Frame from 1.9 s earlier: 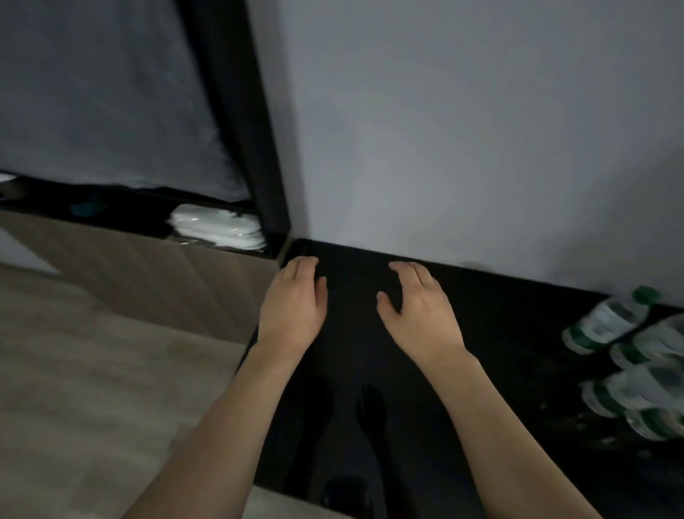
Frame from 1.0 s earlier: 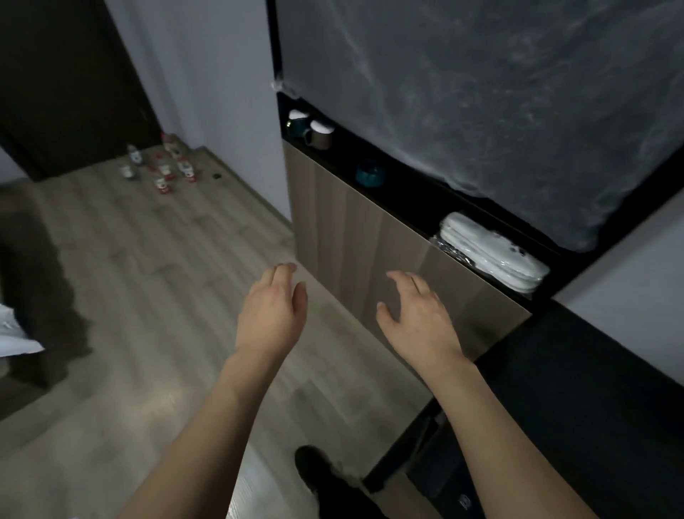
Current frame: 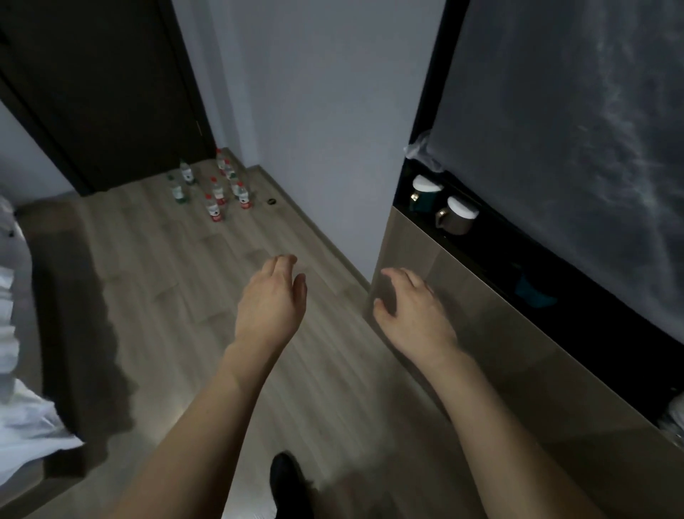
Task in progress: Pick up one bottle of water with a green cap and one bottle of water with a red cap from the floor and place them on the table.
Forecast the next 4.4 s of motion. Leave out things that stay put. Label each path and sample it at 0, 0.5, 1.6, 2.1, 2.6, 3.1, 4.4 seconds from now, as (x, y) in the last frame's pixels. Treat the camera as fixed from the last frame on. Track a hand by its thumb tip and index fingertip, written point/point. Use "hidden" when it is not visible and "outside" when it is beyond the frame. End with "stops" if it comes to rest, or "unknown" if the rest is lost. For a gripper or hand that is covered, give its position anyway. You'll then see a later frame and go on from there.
green-capped water bottle: (177, 192) (177, 192) (177, 192) (177, 192) (177, 192) (177, 192) (169, 145)
red-capped water bottle: (213, 209) (213, 209) (213, 209) (213, 209) (213, 209) (213, 209) (196, 151)
left hand: (299, 275)/(291, 259) (214, 183)/(210, 176) (135, 73)/(133, 71) (127, 66)/(126, 64) (124, 72)/(124, 71) (163, 159)/(164, 157) (163, 127)/(161, 128)
right hand: (380, 300)/(385, 269) (279, 201)/(287, 183) (178, 87)/(184, 81) (158, 70)/(166, 69) (159, 81)/(166, 82) (189, 172)/(200, 173) (189, 133)/(196, 134)

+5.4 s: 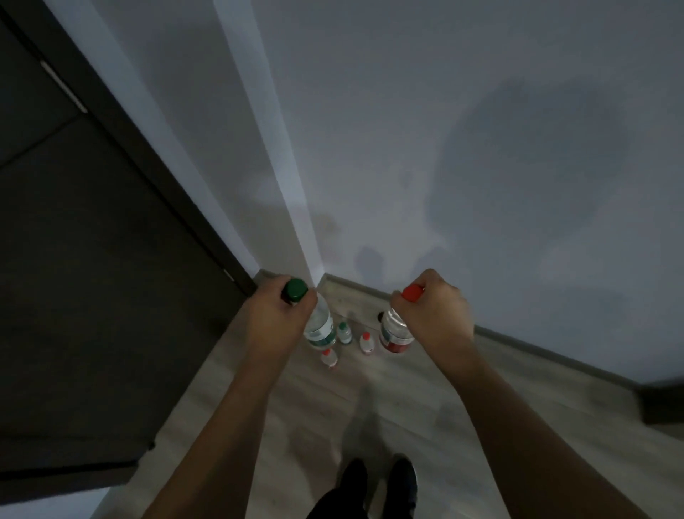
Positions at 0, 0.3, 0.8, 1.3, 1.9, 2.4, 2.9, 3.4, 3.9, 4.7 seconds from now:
green-capped water bottle: (313, 318) (387, 290) (585, 327) outside hidden hidden hidden hidden hidden hidden
red-capped water bottle: (399, 323) (459, 318) (651, 399) outside hidden hidden hidden hidden hidden hidden
left hand: (311, 292)/(304, 291) (391, 266)/(383, 266) (599, 302)/(591, 300) outside unknown
right hand: (398, 293)/(412, 291) (468, 282)/(486, 287) outside outside unknown

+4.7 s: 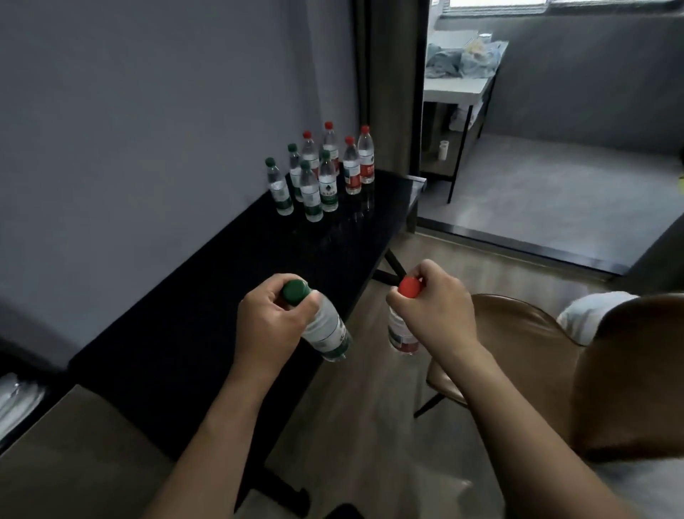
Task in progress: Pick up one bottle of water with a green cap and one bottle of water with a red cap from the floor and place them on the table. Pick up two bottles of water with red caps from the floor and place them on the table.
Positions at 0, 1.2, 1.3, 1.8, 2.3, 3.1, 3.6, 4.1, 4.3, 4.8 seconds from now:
green-capped water bottle: (320, 323) (239, 163) (238, 159) (238, 171) (237, 172) (227, 184) hidden hidden hidden hidden
red-capped water bottle: (404, 320) (261, 161) (257, 162) (253, 167) (253, 160) (244, 170) hidden hidden hidden hidden
left hand: (315, 293)/(311, 294) (235, 183)/(232, 179) (235, 180)/(230, 176) (235, 192)/(231, 189) (232, 194)/(220, 193) (134, 309)/(115, 315) outside outside outside unknown
right hand: (391, 287)/(408, 287) (256, 170)/(260, 168) (254, 172)/(257, 171) (245, 181)/(248, 177) (244, 171)/(244, 165) (166, 258)/(142, 246) (73, 436)/(23, 433) outside outside unknown

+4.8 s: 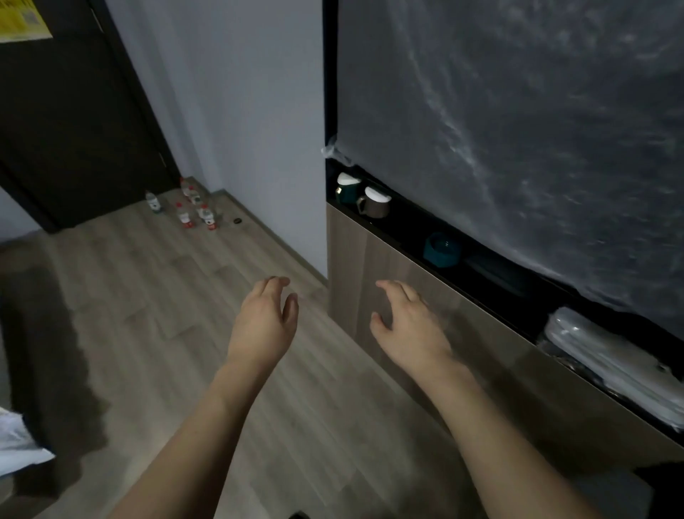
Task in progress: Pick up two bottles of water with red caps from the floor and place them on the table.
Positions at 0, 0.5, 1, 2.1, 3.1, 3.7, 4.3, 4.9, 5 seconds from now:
green-capped water bottle: (153, 201) (153, 201) (153, 201) (153, 201) (153, 201) (154, 199) (155, 197) (111, 114) (98, 92)
red-capped water bottle: (186, 187) (186, 187) (186, 187) (186, 187) (186, 187) (186, 187) (181, 187) (129, 112) (118, 91)
left hand: (291, 294)/(285, 280) (190, 231)/(189, 225) (134, 153)/(134, 150) (72, 100)/(75, 99) (67, 70)/(70, 70) (133, 155)/(137, 154) (153, 188)/(155, 186) (109, 101)/(109, 101) (95, 80)/(92, 79)
right hand: (375, 314)/(379, 281) (259, 243)/(263, 221) (195, 169)/(201, 156) (102, 99)/(109, 94) (87, 70)/(95, 66) (151, 154)/(158, 151) (177, 179)/(179, 178) (122, 100)/(125, 98) (111, 78)/(115, 78)

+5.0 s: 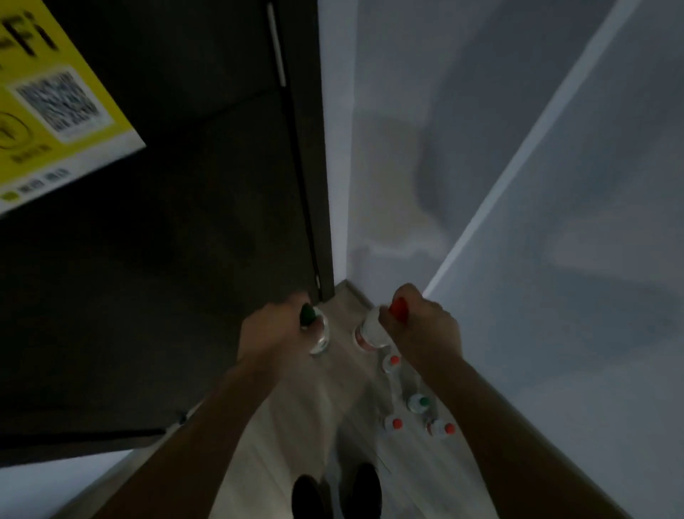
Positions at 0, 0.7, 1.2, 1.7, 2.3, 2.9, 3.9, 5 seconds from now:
green-capped water bottle: (315, 327) (404, 347) outside hidden hidden hidden hidden hidden
red-capped water bottle: (377, 326) (500, 391) outside outside hidden hidden hidden hidden
left hand: (323, 318)/(312, 312) (441, 316)/(427, 307) outside unknown
right hand: (379, 309)/(393, 310) (540, 376)/(571, 385) outside unknown

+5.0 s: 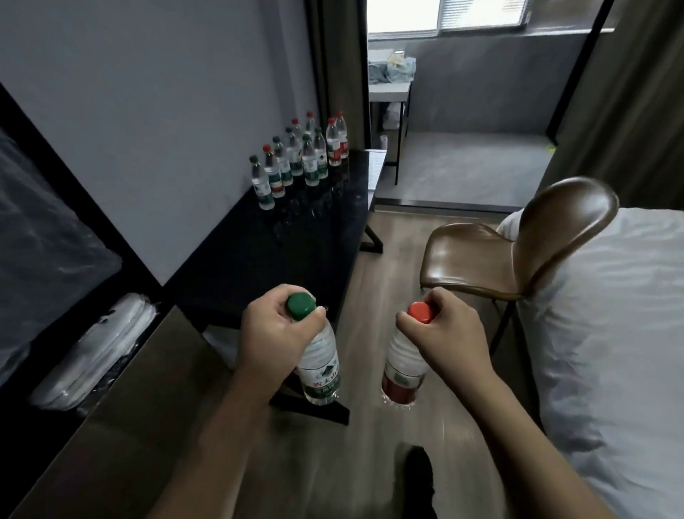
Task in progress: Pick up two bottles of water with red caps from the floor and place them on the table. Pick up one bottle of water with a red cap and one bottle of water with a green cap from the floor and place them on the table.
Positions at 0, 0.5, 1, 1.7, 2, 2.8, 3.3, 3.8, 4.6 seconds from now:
green-capped water bottle: (315, 353) (353, 195) (340, 161) (301, 158) (289, 162) (288, 169) (292, 174) (292, 174) hidden
red-capped water bottle: (406, 357) (402, 230) (378, 205) (318, 186) (302, 191) (300, 198) (301, 188) (301, 188) hidden
left hand: (322, 309)/(316, 306) (350, 177)/(346, 174) (342, 144)/(338, 145) (297, 143)/(294, 142) (288, 150)/(285, 149) (288, 157)/(282, 155) (260, 165)/(249, 168) (260, 227)/(247, 231) (244, 428)/(222, 463)
right hand: (400, 317)/(421, 320) (401, 175)/(415, 176) (370, 148)/(378, 147) (312, 135)/(318, 132) (298, 145)/(300, 142) (292, 149)/(292, 147) (274, 147)/(259, 142) (268, 195)/(245, 191) (225, 341)/(187, 351)

